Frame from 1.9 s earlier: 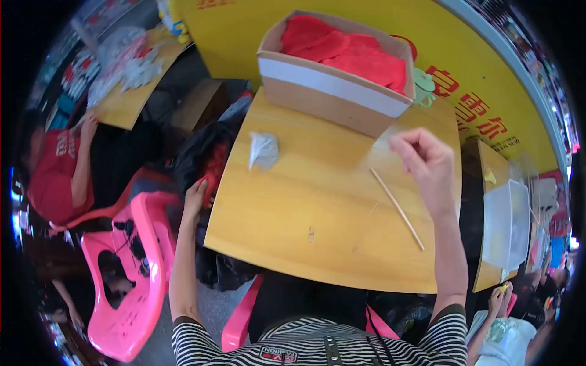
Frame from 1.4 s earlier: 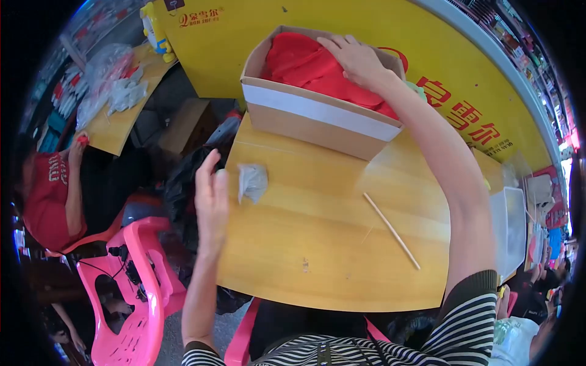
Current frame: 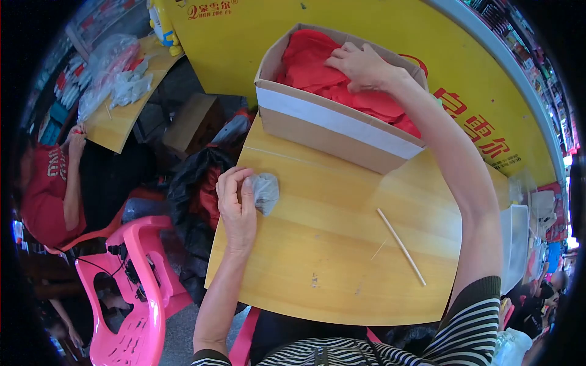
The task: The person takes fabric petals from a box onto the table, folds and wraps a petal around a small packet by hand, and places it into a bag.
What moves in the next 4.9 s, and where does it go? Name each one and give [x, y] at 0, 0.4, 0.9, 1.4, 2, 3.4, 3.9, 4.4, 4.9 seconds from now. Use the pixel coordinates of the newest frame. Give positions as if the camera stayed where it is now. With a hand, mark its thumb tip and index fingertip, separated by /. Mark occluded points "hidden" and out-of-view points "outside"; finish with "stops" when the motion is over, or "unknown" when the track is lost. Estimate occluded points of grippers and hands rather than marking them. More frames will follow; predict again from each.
stack of red fabric petals: hidden [339, 49] [331, 208] [341, 219] [341, 219] hidden hidden hidden hidden
stack of red fabric petals: hidden hidden hidden [321, 55] [310, 38] [339, 204] [339, 204] [339, 204] hidden
stack of red fabric petals: hidden hidden hidden hidden hidden [364, 87] [360, 82] [404, 40] [330, 191]
right hand: [348, 79]/[332, 65] [350, 49]/[342, 43] [361, 221]/[354, 204] [345, 62]/[344, 33] [330, 37]/[326, 32] [372, 120]/[370, 81] [365, 102]/[375, 94] [415, 60]/[425, 62] [361, 212]/[362, 190]

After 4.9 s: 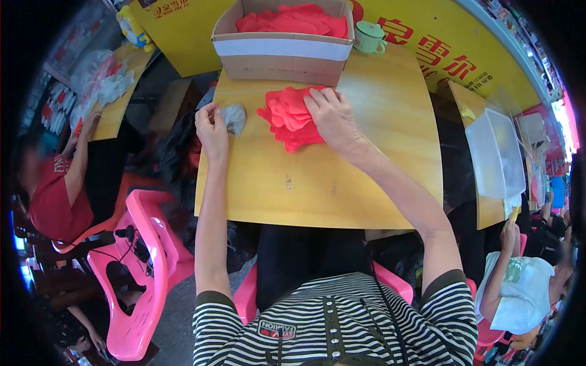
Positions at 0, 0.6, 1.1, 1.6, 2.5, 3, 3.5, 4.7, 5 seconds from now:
cardboard box of red petals: [284, 41] [284, 41] [284, 41] [291, 37] [288, 65] stops
stack of red fabric petals: [291, 110] [311, 110] [311, 110] [304, 111] [315, 115] stops
single red fabric petal: hidden hidden hidden hidden hidden [316, 109] [323, 122] [298, 207] [297, 203]
left hand: [218, 111]/[215, 105] [297, 143]/[300, 115] [313, 147]/[317, 126] [300, 51]/[295, 31] [292, 114]/[288, 86] [290, 181]/[290, 173] [300, 199]/[301, 192] [305, 216]/[306, 212] [296, 209]/[298, 205]
right hand: [315, 113]/[310, 94] [365, 143]/[368, 125] [388, 140]/[389, 129] [330, 131]/[330, 113] [337, 130]/[334, 118] [322, 125]/[329, 100] [328, 123]/[335, 125] [304, 217]/[308, 209] [305, 206]/[309, 203]

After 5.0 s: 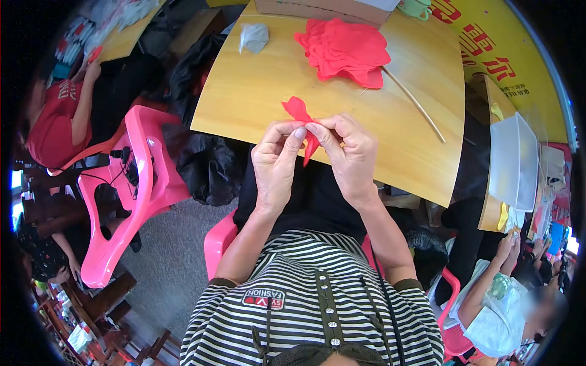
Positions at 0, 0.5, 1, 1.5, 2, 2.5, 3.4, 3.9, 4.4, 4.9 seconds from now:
single red fabric petal: [304, 124] [316, 122] [320, 111] [317, 122] [317, 111] [334, 122] [340, 117] [339, 127] [343, 127] [347, 137]
left hand: [301, 131]/[304, 128] [329, 140]/[323, 134] [312, 111]/[312, 101] [319, 138]/[316, 138] [316, 116]/[309, 114] [336, 141]/[325, 146] [340, 136]/[334, 136] [337, 141]/[330, 148] [340, 142]/[335, 133] [349, 147]/[343, 146]
right hand: [313, 128]/[317, 126] [324, 116]/[317, 112] [319, 121]/[325, 120] [318, 116]/[317, 113] [325, 119]/[332, 111] [328, 120]/[338, 107] [344, 120]/[350, 110] [342, 132]/[335, 128] [346, 135]/[347, 136] [349, 128]/[347, 125]

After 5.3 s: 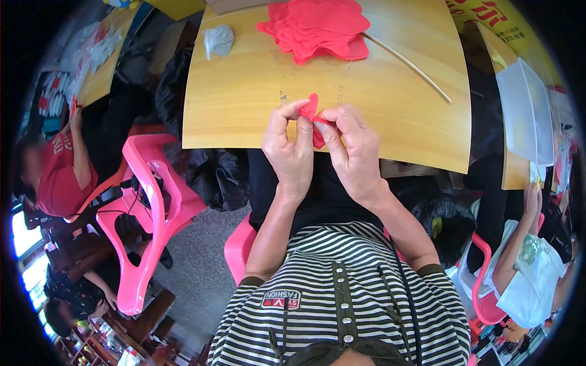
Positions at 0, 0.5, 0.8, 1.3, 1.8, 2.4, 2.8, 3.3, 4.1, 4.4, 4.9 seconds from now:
thin wooden stick: [411, 65] [411, 65] [411, 65] [411, 65] [411, 65] [411, 65] [402, 60] [346, 113] [320, 139] [324, 129] [309, 129]
single red fabric petal: [313, 119] [335, 132] [328, 146] [318, 113] [332, 132] [331, 141] [299, 123] [254, 116] [271, 134] [273, 129] [246, 131]
left hand: [310, 116]/[304, 107] [331, 136]/[334, 149] [302, 126]/[317, 126] [324, 128]/[325, 115] [346, 162]/[328, 152] [318, 122]/[369, 144] [295, 114]/[293, 99] [240, 113]/[245, 96] [286, 131]/[285, 121] [274, 119]/[288, 102] [258, 131]/[216, 101]
right hand: [322, 125]/[325, 117] [332, 121]/[334, 114] [344, 124]/[338, 140] [346, 113]/[336, 104] [341, 105]/[340, 108] [358, 107]/[349, 106] [420, 78]/[428, 72] [390, 137]/[390, 126] [343, 153]/[339, 138] [333, 147]/[333, 138] [334, 150]/[329, 137]

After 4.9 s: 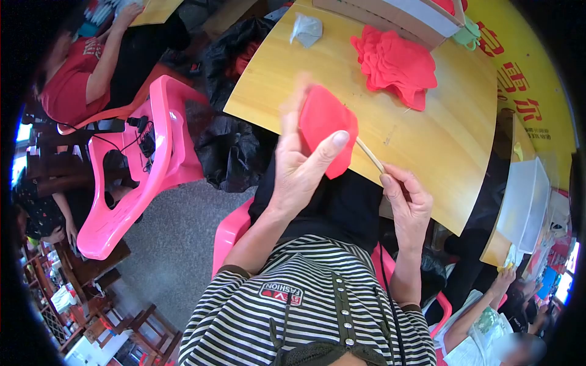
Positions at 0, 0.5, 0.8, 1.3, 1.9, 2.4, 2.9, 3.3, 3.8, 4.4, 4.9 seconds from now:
thin wooden stick: [366, 151] [367, 170] [375, 176] [374, 173] [359, 166] [366, 169] [371, 156] [370, 159] [360, 157] [423, 125] [430, 121]
single red fabric petal: [327, 128] [339, 152] [352, 162] [359, 135] [350, 138] [349, 145] [352, 125] [358, 132] [348, 120] [334, 116] [358, 112]
left hand: [342, 135]/[308, 86] [329, 156]/[339, 139] [355, 171]/[364, 168] [359, 161]/[361, 142] [306, 102]/[318, 108] [310, 112]/[332, 122] [328, 114]/[346, 116] [334, 113]/[353, 114] [340, 108]/[352, 110] [344, 99]/[343, 99] [338, 71]/[331, 55]
right hand: [382, 178]/[381, 166] [384, 191]/[382, 181] [380, 189]/[378, 182] [382, 175]/[363, 182] [372, 186]/[365, 183] [376, 190]/[375, 182] [381, 179]/[365, 182] [377, 183]/[370, 182] [373, 174]/[356, 187] [432, 155]/[429, 152] [443, 138]/[447, 128]

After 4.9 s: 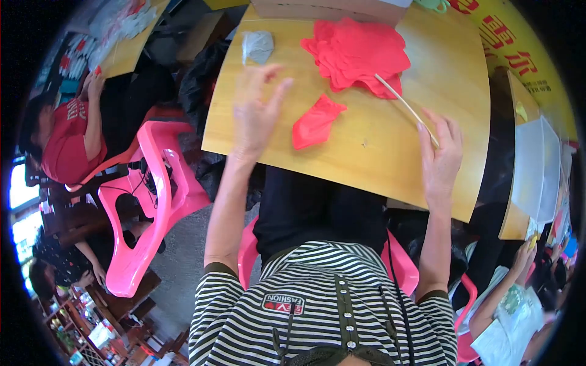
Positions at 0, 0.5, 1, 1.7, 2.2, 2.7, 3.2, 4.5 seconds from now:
small gray packet: [258, 47] [261, 41] [245, 49] [315, 140] [336, 165] [367, 173] [354, 166] [351, 159]
thin wooden stick: [408, 108] [418, 123] stops
left hand: [291, 85]/[279, 70] [276, 50]/[268, 33] [250, 47]/[245, 40] [325, 155]/[288, 104] [331, 173]/[324, 157] [340, 169]/[341, 161] [345, 169]/[343, 157] [337, 157]/[357, 156]
right hand: [426, 125]/[428, 112] [316, 252]/[294, 241] [290, 272]/[276, 258] [333, 159]/[337, 142] [353, 178]/[355, 166] [376, 181]/[376, 163] [374, 159]/[366, 153] [353, 173]/[358, 165]

